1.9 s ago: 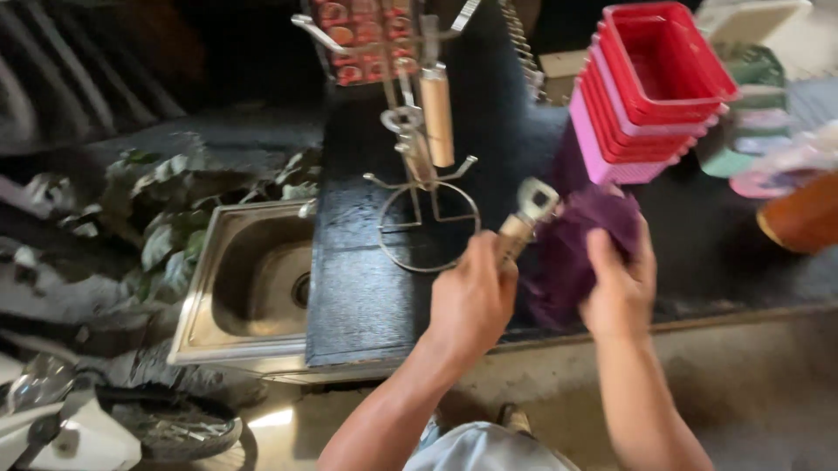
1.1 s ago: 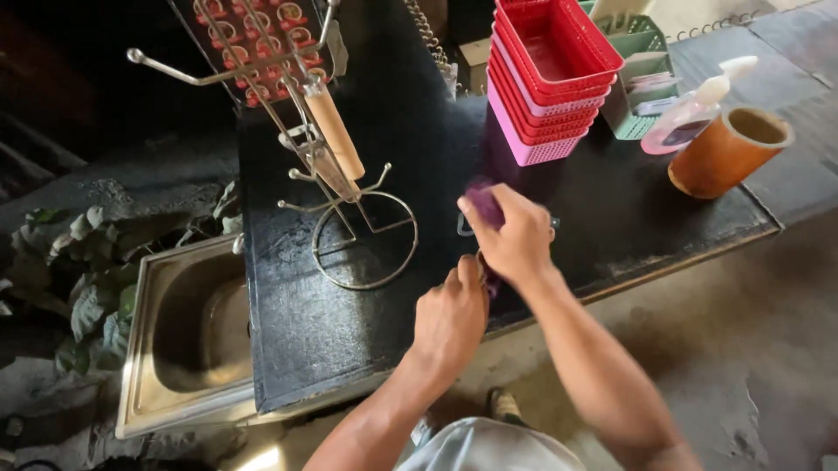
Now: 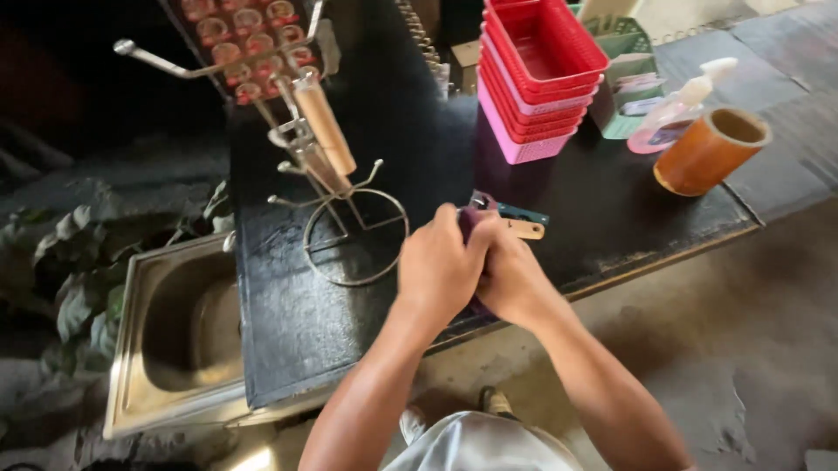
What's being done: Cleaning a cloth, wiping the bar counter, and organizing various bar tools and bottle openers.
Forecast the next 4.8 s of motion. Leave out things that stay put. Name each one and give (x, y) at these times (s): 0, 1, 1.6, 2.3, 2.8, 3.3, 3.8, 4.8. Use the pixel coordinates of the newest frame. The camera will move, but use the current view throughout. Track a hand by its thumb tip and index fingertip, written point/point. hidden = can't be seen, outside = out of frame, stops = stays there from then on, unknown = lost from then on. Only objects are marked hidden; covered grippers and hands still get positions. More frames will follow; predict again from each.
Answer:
purple cloth: (474, 235) (552, 316) (550, 270) (520, 235) (553, 251) (524, 266) (524, 281) (526, 283)
wooden-handled bottle opener: hidden (517, 287) (508, 248) (506, 266) (473, 258) (476, 246) stops
wooden-handled bottle opener: (319, 115) (319, 115) (319, 115) (319, 115) (319, 115) (319, 115) (319, 115) (393, 75)
left hand: (481, 224)/(459, 236) (506, 224)/(501, 229) (508, 263)/(506, 262) (504, 290)/(485, 287) (474, 272)/(448, 229) (369, 197)/(325, 179) (382, 163)/(351, 162) (455, 133)/(453, 107)
right hand: (472, 270)/(475, 218) (528, 250)/(514, 252) (551, 222)/(547, 221) (536, 168)/(523, 191) (533, 224)/(536, 222) (500, 259)/(520, 234) (500, 275)/(515, 240) (506, 277)/(518, 253)

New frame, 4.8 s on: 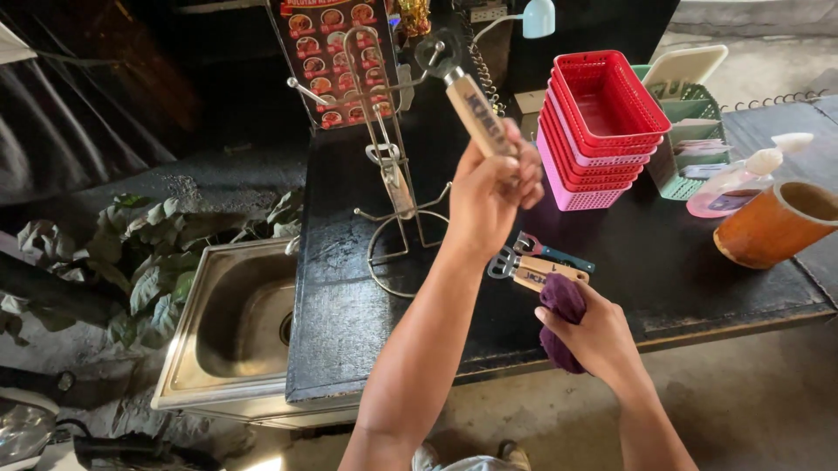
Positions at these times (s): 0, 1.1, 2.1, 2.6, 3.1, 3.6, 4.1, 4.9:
purple cloth: (562, 318) (561, 264) (537, 324) (551, 304) (587, 274) (556, 259) (666, 244) (645, 256)
wooden-handled bottle opener: (471, 107) (526, 306) hidden hidden (581, 238) (540, 227) (570, 286) (536, 296)
left hand: (514, 164)/(515, 141) (526, 340)/(506, 337) (497, 364)/(495, 365) (553, 245)/(544, 249) (579, 253)/(564, 246) (547, 252)/(554, 230) (560, 272)/(550, 274) (453, 245)/(434, 240)
right hand: (542, 309)/(557, 288) (572, 200)/(554, 240) (543, 303)/(533, 303) (582, 255)/(551, 268) (594, 242)/(587, 241) (559, 266)/(563, 246) (643, 226)/(644, 231) (628, 248)/(637, 247)

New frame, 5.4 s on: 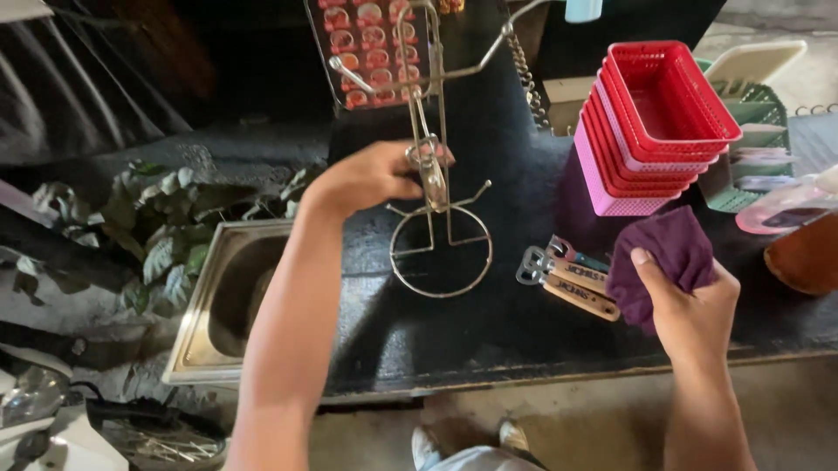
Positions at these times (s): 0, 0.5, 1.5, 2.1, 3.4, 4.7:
purple cloth: (659, 262) (664, 277) (575, 266) (521, 281) (473, 334) (701, 282)
wooden-handled bottle opener: (432, 177) (395, 96) (556, 319) (497, 274) (447, 300) (570, 311)
left hand: (411, 180)/(436, 145) (391, 108)/(403, 87) (558, 331)/(551, 332) (487, 313)/(478, 271) (424, 262)/(431, 269) (555, 290)/(521, 284)
right hand: (642, 251)/(652, 236) (648, 273)/(653, 260) (588, 221)/(573, 225) (513, 268)/(505, 263) (445, 355)/(447, 328) (689, 295)/(721, 261)

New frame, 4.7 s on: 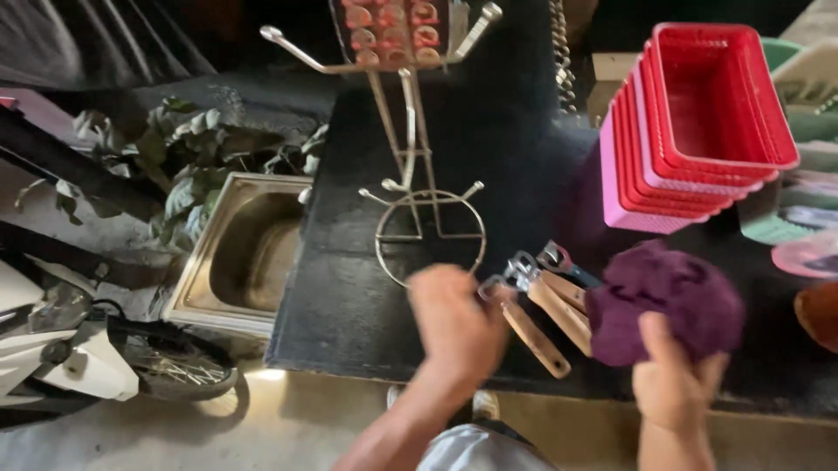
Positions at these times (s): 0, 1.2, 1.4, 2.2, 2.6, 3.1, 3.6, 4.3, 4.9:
purple cloth: (665, 304) (343, 142) (369, 126) outside (301, 20) (332, 15) (413, 20) (404, 146) (402, 108)
metal wire hook rack: (410, 150) (396, 170) (419, 147) (452, 151) (440, 173) (433, 162) (437, 171) (445, 156) (409, 154)
left hand: (506, 289)/(471, 278) (410, 203)/(415, 191) (423, 200)/(421, 184) (464, 212)/(458, 219) (464, 205)/(462, 210) (460, 201)/(450, 215) (461, 201)/(448, 215) (463, 220)/(464, 217) (460, 215)/(447, 228)
right hand: (649, 316)/(694, 284) (309, 117)/(337, 95) (367, 89)/(408, 51) outside outside outside outside (375, 107)/(400, 100) (398, 66)/(412, 86)

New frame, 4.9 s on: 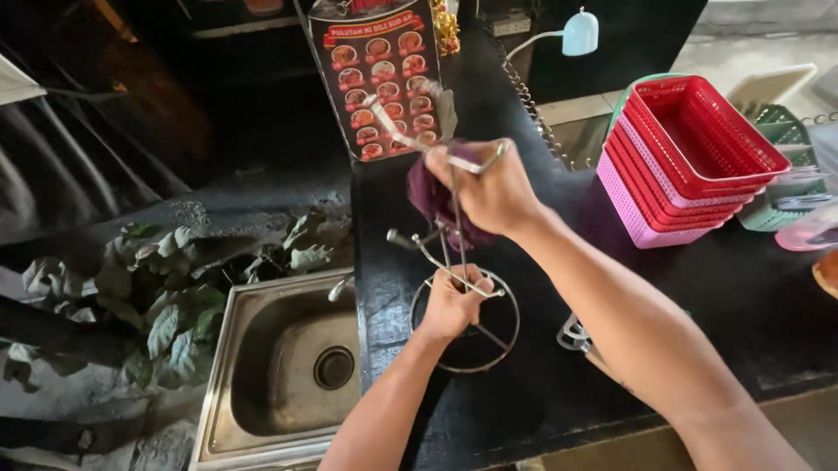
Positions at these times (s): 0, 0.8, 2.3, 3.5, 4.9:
purple cloth: (443, 194) (519, 176) (581, 240) (484, 302) (401, 379)
metal wire hook rack: (456, 235) (479, 233) (476, 233) (468, 225) (458, 234)
left hand: (494, 283)/(484, 298) (490, 280)/(473, 294) (488, 281)/(481, 283) (467, 307)/(470, 268) (478, 283)/(445, 238)
right hand: (439, 157)/(446, 171) (507, 157)/(513, 145) (501, 236)/(518, 224) (448, 280)/(458, 288) (440, 361)/(431, 340)

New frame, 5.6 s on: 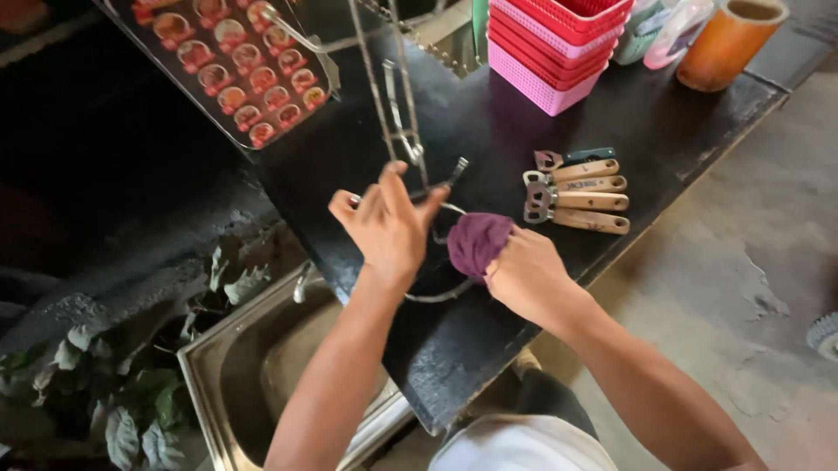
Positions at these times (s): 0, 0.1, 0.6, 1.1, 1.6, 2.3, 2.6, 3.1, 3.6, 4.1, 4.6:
purple cloth: (478, 245) (497, 245) (526, 252) stops
wooden-handled bottle opener: (583, 201) (583, 201) (583, 201) (583, 201) (580, 201) (630, 96) outside (475, 34) (458, 82) stops
wooden-handled bottle opener: (581, 220) (581, 220) (581, 220) (581, 220) (579, 230) (555, 209) (429, 261) (268, 98) (319, 133) (345, 154) (345, 154)
left hand: (443, 189)/(399, 165) (434, 176)/(386, 154) (426, 185)/(359, 153) (590, 242)/(589, 234) (616, 250)/(609, 236) (559, 247)/(554, 220) (453, 284)/(419, 251) (289, 142)/(235, 91) (328, 170)/(291, 118) (538, 241)/(536, 224) (598, 199)/(595, 183)
right hand: (481, 262)/(464, 249) (494, 265)/(477, 250) (544, 261)/(536, 225) (596, 202)/(591, 192) (604, 208)/(591, 189) (633, 119)/(628, 89) (539, 35)/outside (478, 70)/(477, 29) (491, 104)/(486, 59) (587, 194)/(582, 182) (590, 201)/(591, 180)

